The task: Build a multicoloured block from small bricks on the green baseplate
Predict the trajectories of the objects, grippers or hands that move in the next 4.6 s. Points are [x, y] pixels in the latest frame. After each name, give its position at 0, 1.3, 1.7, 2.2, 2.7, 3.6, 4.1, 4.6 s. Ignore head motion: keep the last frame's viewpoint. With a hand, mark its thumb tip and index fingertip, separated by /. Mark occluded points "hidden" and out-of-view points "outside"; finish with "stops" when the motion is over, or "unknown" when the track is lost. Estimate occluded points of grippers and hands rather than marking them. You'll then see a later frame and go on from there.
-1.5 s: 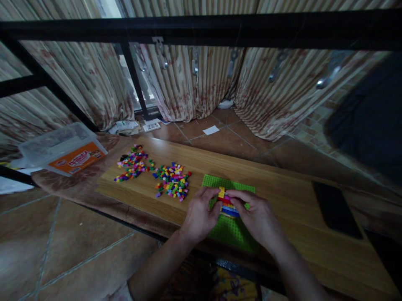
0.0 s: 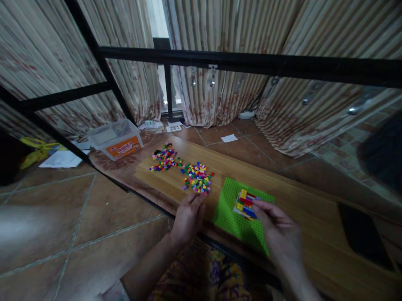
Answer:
pink brick: hidden hidden hidden [210, 173] [208, 181] [248, 206] [277, 203] [248, 195]
small bunch of yellow and blue bricks: hidden hidden hidden hidden [197, 179] [226, 210] [225, 207] [227, 199]
left hand: [204, 204]/[208, 196] [188, 188]/[191, 185] [188, 188]/[190, 185] [188, 187]/[190, 185] [196, 183]/[196, 176] [239, 212]/[234, 215] [227, 206]/[224, 205] [228, 197]/[229, 194]
right hand: [255, 205]/[253, 201] [203, 166]/[200, 165] [204, 172]/[199, 170] [206, 176]/[204, 173] [206, 182]/[205, 178] [252, 208]/[253, 203] [278, 206]/[276, 201] [253, 192]/[249, 191]

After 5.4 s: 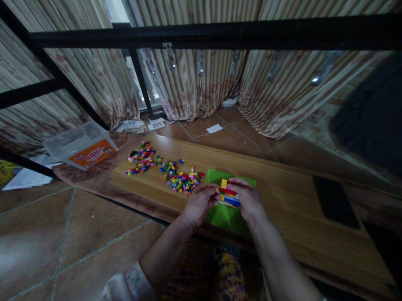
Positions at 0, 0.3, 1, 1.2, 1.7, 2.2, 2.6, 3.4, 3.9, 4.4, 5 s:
small bunch of yellow and blue bricks: [217, 191] [207, 196] [186, 199] [184, 199] [189, 194] [185, 192] hidden hidden hidden hidden hidden
blue brick: hidden hidden hidden hidden hidden hidden hidden [181, 189] [216, 187] [251, 186] [229, 183]
left hand: [218, 189]/[219, 188] [209, 194]/[209, 191] [181, 194]/[190, 190] [180, 195]/[188, 190] [189, 198]/[189, 187] [184, 196]/[187, 185] [171, 197]/[176, 189] [169, 188]/[174, 189] [187, 206]/[187, 206] [185, 184]/[188, 185] [193, 179]/[196, 182]
right hand: [226, 185]/[229, 180] [237, 183]/[238, 180] [193, 208]/[192, 199] [187, 205]/[186, 196] [190, 200]/[191, 195] [191, 193]/[193, 187] [180, 163]/[178, 161] [174, 186]/[173, 185] [189, 200]/[188, 196] [251, 186]/[251, 182] [232, 182]/[230, 180]

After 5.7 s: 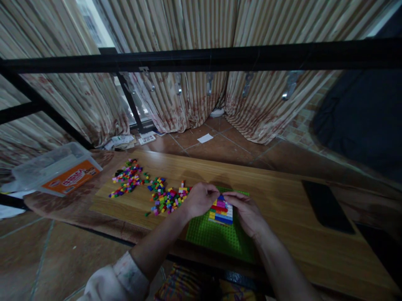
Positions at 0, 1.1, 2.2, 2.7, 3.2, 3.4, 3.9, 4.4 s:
flat blue brick: hidden hidden hidden hidden hidden [189, 241] [215, 242] [213, 246]
left hand: [218, 194]/[222, 198] [218, 195]/[223, 194] [153, 226]/[158, 218] [148, 194]/[151, 189] [160, 215]/[163, 209] [190, 250]/[195, 239] [212, 251]/[216, 241] [210, 247]/[214, 239]
right hand: [224, 198]/[223, 195] [223, 199]/[222, 196] [237, 243]/[242, 221] unknown

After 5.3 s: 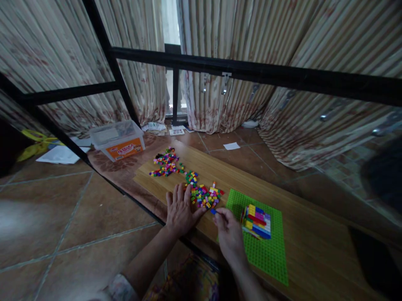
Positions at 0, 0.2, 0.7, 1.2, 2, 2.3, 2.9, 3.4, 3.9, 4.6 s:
flat blue brick: [213, 212] [213, 203] [235, 217] [262, 210] stops
left hand: [205, 208]/[192, 187] [207, 205]/[194, 183] [206, 197]/[198, 179] [248, 226]/[247, 205] [259, 228]/[262, 211] [260, 228]/[263, 211] [261, 229]/[264, 212] [265, 234]/[262, 212] [242, 239]/[244, 217] [207, 223]/[212, 213]
right hand: [218, 214]/[215, 213] [215, 203]/[214, 202] [241, 222]/[238, 218] [267, 213]/[264, 211] [264, 211]/[262, 210] [279, 216]/[276, 211] [274, 221]/[271, 212] [273, 224]/[270, 214] [259, 245]/[254, 234] [224, 228]/[219, 221]

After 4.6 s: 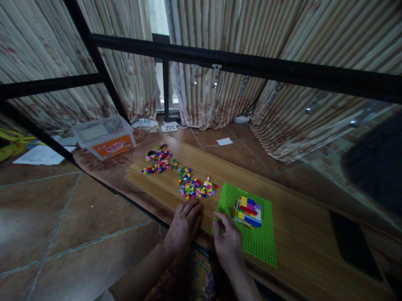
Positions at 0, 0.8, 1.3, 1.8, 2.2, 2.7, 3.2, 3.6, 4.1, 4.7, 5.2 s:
long yellow brick: hidden hidden hidden hidden hidden hidden hidden [213, 225] [215, 239] [253, 246] [284, 230]
left hand: [200, 217]/[205, 207] [200, 217]/[205, 205] [200, 217]/[205, 206] [201, 218]/[205, 206] [201, 217]/[205, 206] [200, 217]/[206, 206] [197, 220]/[206, 209] [209, 218]/[211, 220] [216, 228]/[215, 234] [207, 212]/[207, 218] [204, 200]/[201, 200]
right hand: [216, 221]/[212, 214] [207, 177]/[210, 178] [213, 179]/[213, 178] [214, 192]/[214, 189] [210, 186]/[209, 185] [203, 185]/[201, 180] [204, 182]/[200, 181] [215, 219]/[215, 202] [218, 232]/[212, 229] [260, 246]/[254, 232] [282, 235]/[284, 223]

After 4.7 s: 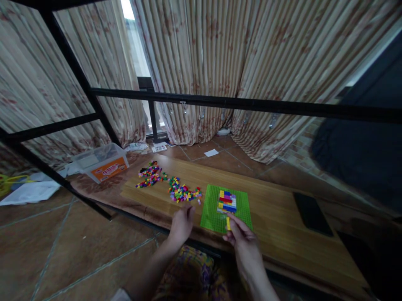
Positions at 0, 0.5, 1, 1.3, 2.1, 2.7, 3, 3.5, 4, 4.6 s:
long yellow brick: [228, 224] [250, 208] [233, 193] [234, 194] [233, 195] [232, 194] [231, 197] stops
left hand: [194, 209]/[195, 215] [192, 202]/[190, 203] [197, 200]/[199, 197] [226, 205]/[230, 194] [225, 206]/[230, 196] [228, 207]/[233, 195] [228, 208]/[235, 195] [227, 209]/[234, 196] [231, 211]/[233, 199] [222, 214]/[227, 197]
right hand: [231, 221]/[229, 215] [248, 211]/[251, 204] [233, 198]/[233, 190] [232, 199]/[230, 191] [232, 211]/[234, 197] [232, 208]/[233, 196] [232, 209]/[233, 196] [231, 208]/[232, 197] [238, 201]/[236, 193] [240, 190]/[234, 187]

